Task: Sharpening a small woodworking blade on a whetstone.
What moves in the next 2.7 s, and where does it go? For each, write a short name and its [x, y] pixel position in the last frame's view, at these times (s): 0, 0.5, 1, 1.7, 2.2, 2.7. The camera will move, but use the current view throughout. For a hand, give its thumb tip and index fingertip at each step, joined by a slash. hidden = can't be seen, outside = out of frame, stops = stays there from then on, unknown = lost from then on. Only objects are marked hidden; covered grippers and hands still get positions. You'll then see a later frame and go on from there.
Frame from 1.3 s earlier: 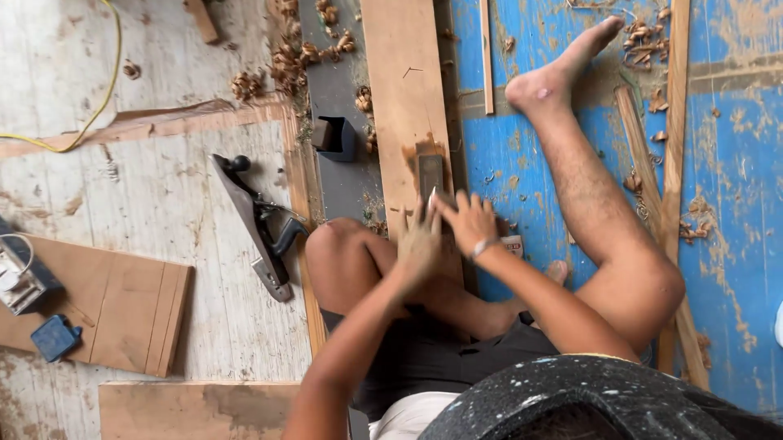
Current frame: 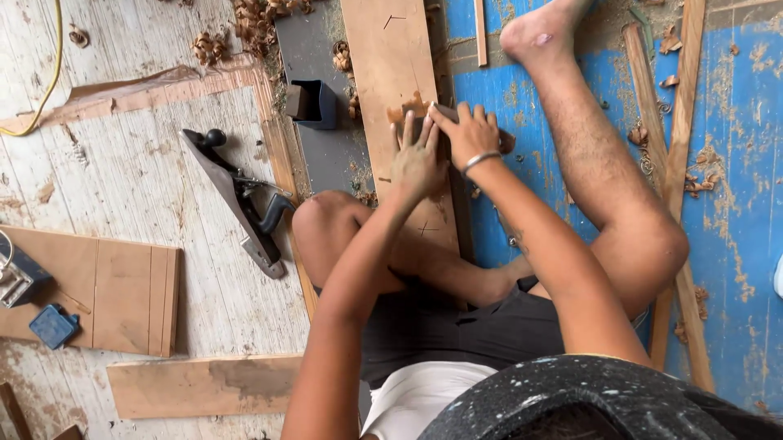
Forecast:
flat steel plane blade: [462, 123] [457, 131] [460, 133] [462, 192] [458, 187] [445, 130]
left hand: [444, 163]/[432, 119] [444, 161]/[423, 124] [442, 165]/[426, 123] [451, 233]/[442, 200] [453, 229]/[442, 191] [440, 190]/[435, 134]
right hand: [458, 133]/[430, 114] [444, 136]/[419, 120] [451, 135]/[423, 117] [460, 196]/[450, 175] [451, 200]/[444, 176] [451, 144]/[439, 121]

